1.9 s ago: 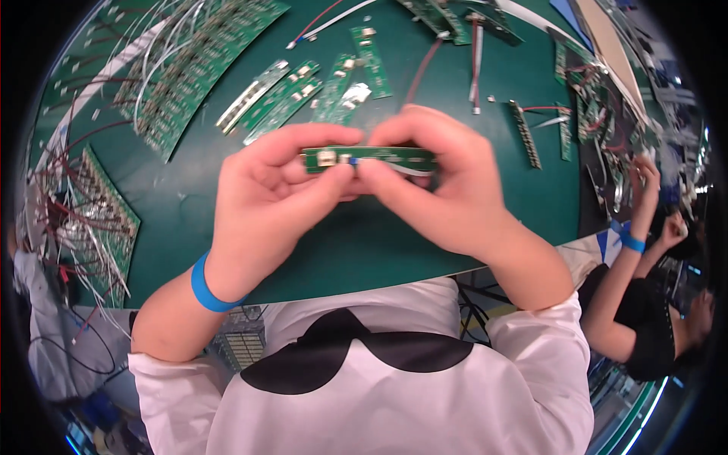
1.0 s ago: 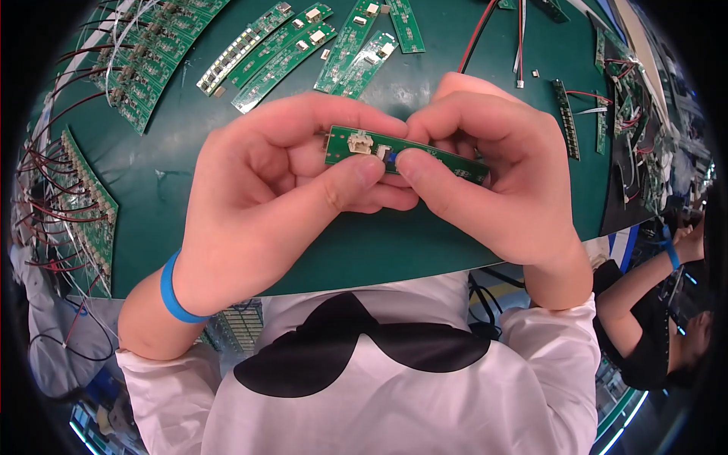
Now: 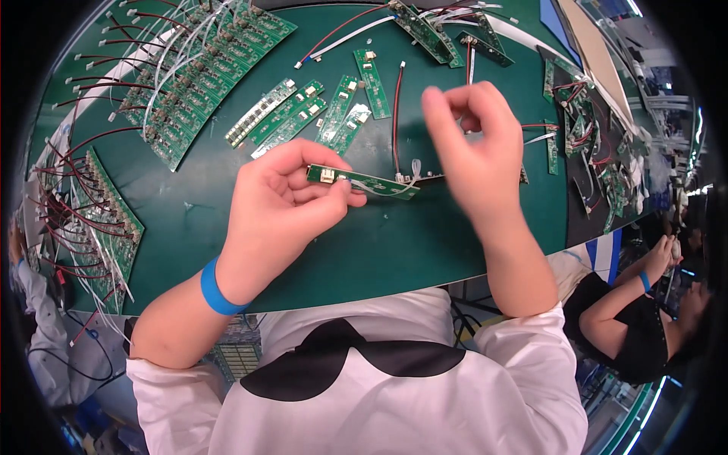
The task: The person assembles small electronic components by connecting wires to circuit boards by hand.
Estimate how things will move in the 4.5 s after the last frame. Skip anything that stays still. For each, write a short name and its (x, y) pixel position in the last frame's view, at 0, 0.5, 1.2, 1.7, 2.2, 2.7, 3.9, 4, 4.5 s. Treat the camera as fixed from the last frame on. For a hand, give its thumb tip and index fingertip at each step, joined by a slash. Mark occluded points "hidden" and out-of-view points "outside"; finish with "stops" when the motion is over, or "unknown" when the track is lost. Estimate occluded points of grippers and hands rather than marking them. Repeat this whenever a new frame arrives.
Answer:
green circuit board pair with ribbon cable and red-black wire: (370, 182) (345, 156) (333, 167) (319, 165) (337, 160) (350, 188) (334, 173) (336, 157) (570, 229)
left hand: (341, 184)/(340, 169) (335, 162)/(336, 132) (321, 182)/(333, 146) (299, 173)/(308, 132) (322, 167)/(316, 145) (354, 226)/(365, 164) (319, 188)/(330, 136) (322, 175)/(330, 126) (362, 195)/(381, 164)
right hand: (419, 108)/(440, 110) (398, 121)/(418, 123) (363, 132)/(400, 147) (392, 118)/(387, 93) (408, 141)/(386, 155) (392, 190)/(385, 173) (358, 189)/(365, 174) (372, 173)/(380, 157) (607, 214)/(582, 215)

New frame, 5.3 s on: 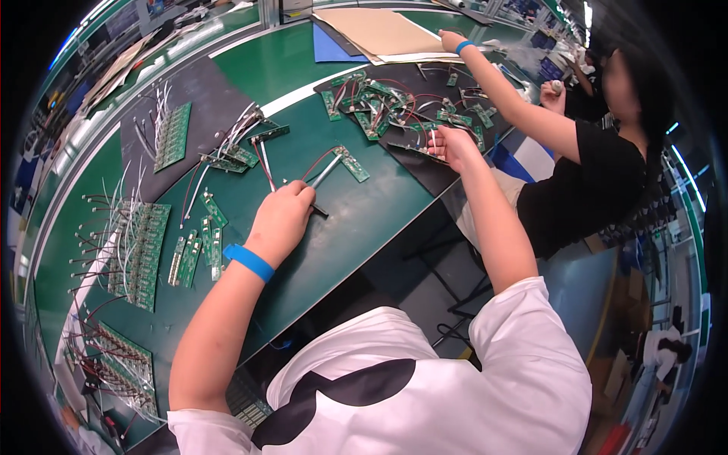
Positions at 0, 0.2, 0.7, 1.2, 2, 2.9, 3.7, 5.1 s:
green circuit board pair with ribbon cable and red-black wire: (326, 176) (315, 191) (265, 262) (262, 267) (249, 288) (237, 278) (208, 265) (211, 267)
left hand: (307, 206)/(308, 200) (299, 220)/(297, 214) (246, 295)/(238, 282) (246, 319)/(232, 301) (234, 332)/(218, 295) (212, 292)/(200, 247) (174, 262)/(170, 239) (188, 277)/(209, 263)
right hand: (439, 126)/(430, 135) (431, 128)/(426, 142) (313, 279)/(295, 280) (271, 226)/(248, 240) (228, 238)/(241, 263) (217, 264)/(236, 280) (209, 243)/(205, 233) (219, 272)/(211, 270)

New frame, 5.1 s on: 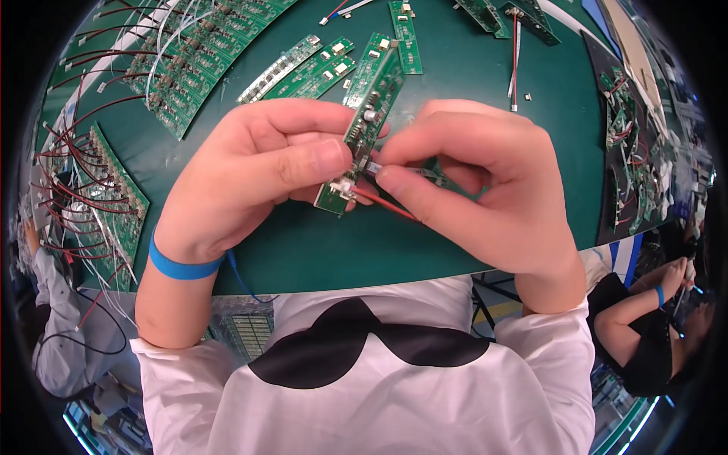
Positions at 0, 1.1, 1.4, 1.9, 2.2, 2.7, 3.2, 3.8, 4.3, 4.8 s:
green circuit board pair with ribbon cable and red-black wire: (373, 139) (356, 126) (360, 129) (358, 124) (360, 128) (354, 122) (332, 104) (287, 89) (285, 85) (353, 126)
left hand: (329, 146)/(364, 123) (358, 193)/(362, 116) (365, 202)/(373, 123) (364, 196)/(369, 115) (365, 201)/(375, 123) (362, 185)/(372, 116) (339, 163)/(343, 83) (311, 149)/(295, 37) (296, 137)/(292, 38) (369, 217)/(376, 101)
right hand: (401, 174)/(392, 162) (403, 156)/(391, 151) (406, 155)/(399, 151) (406, 157)/(403, 156) (407, 154)/(402, 154) (405, 149)/(407, 153) (421, 126)/(425, 115) (532, 50)/(500, 26) (512, 70)/(496, 52) (443, 148)/(444, 125)

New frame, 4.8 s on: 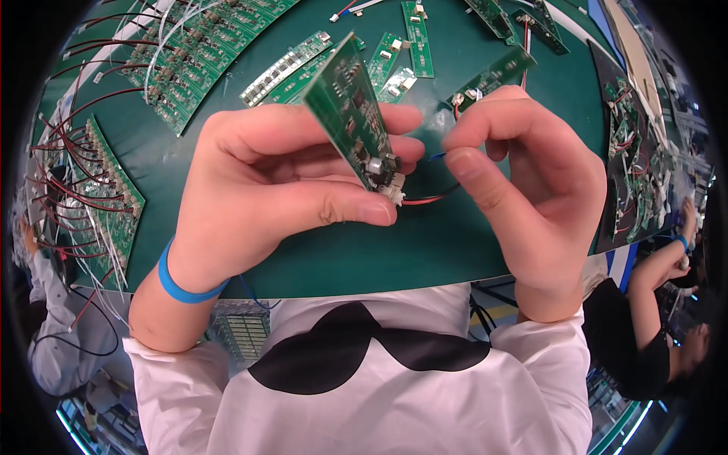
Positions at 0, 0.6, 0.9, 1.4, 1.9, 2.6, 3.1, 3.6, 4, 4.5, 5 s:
green circuit board pair with ribbon cable and red-black wire: (366, 131) (356, 127) (362, 128) (365, 130) (368, 133) (369, 132) (376, 135) (371, 127) (379, 136) (385, 149) (381, 147)
left hand: (381, 229)/(389, 105) (393, 215)/(390, 110) (393, 217)/(386, 118) (394, 219)/(392, 116) (399, 222)/(400, 118) (398, 216)/(400, 123) (395, 215)/(396, 125) (389, 204)/(387, 116) (393, 224)/(397, 127) (391, 221)/(397, 149) (379, 213)/(388, 140)
right hand: (458, 157)/(461, 134) (435, 166)/(440, 150) (425, 166)/(428, 157) (425, 161)/(430, 159) (427, 166)/(436, 163) (423, 170)/(431, 163) (423, 162)/(430, 160) (418, 154)/(423, 149) (443, 173)/(443, 163) (434, 183)/(432, 176) (420, 178)/(418, 170)

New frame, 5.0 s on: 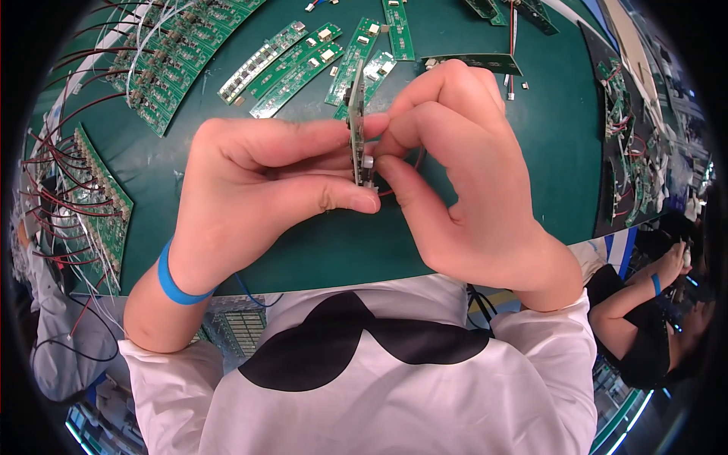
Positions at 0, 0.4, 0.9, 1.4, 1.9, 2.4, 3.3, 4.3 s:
green circuit board pair with ribbon cable and red-black wire: (362, 132) (373, 114) (395, 124) (384, 113) (336, 87) (583, 197) (574, 34) (621, 55)
green circuit board pair with ribbon cable and red-black wire: hidden hidden hidden (599, 130) (599, 130) (599, 130) (599, 130) (540, 147)
left hand: (362, 201)/(369, 125) (364, 187)/(360, 129) (343, 178)/(343, 113) (349, 165)/(354, 103) (334, 173)/(362, 63) (405, 189)/(423, 116) (422, 164)/(434, 136) (432, 183)/(439, 160)
right hand: (405, 163)/(401, 154) (399, 154)/(403, 147) (378, 156)/(399, 150) (380, 146)/(394, 143) (548, 123)/(534, 82) (638, 158)/(588, 132) (597, 41)/(581, 44) (561, 136)/(559, 119)

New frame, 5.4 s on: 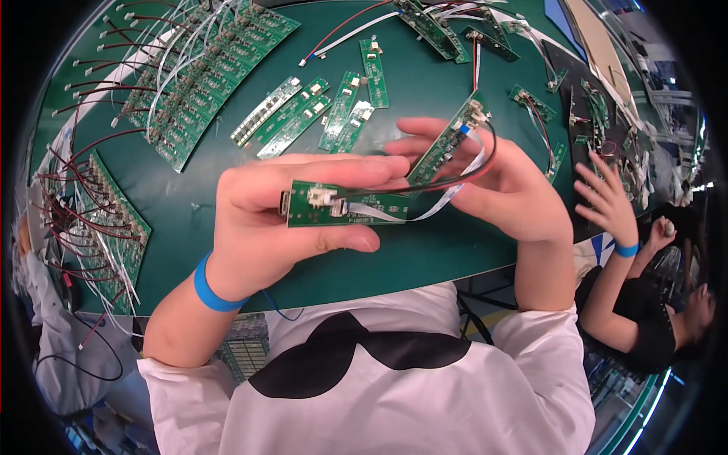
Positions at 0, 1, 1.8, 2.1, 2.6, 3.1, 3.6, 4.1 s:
green circuit board pair with ribbon cable and red-black wire: (398, 188) (346, 194) (369, 148) (365, 138) (391, 163) (366, 146) stops
left hand: (370, 246)/(390, 167) (341, 204)/(359, 137) (331, 175)/(369, 133) (339, 190)/(330, 103) (361, 222)/(379, 159) (356, 210)/(362, 156) (358, 208)/(365, 154) (359, 204)/(364, 148)
right hand: (448, 167)/(415, 136) (398, 126)/(383, 101) (396, 189)/(389, 164) (397, 183)/(388, 161) (392, 192)/(400, 181) (387, 168)/(397, 173) (406, 177)/(407, 175) (405, 180)/(407, 177)

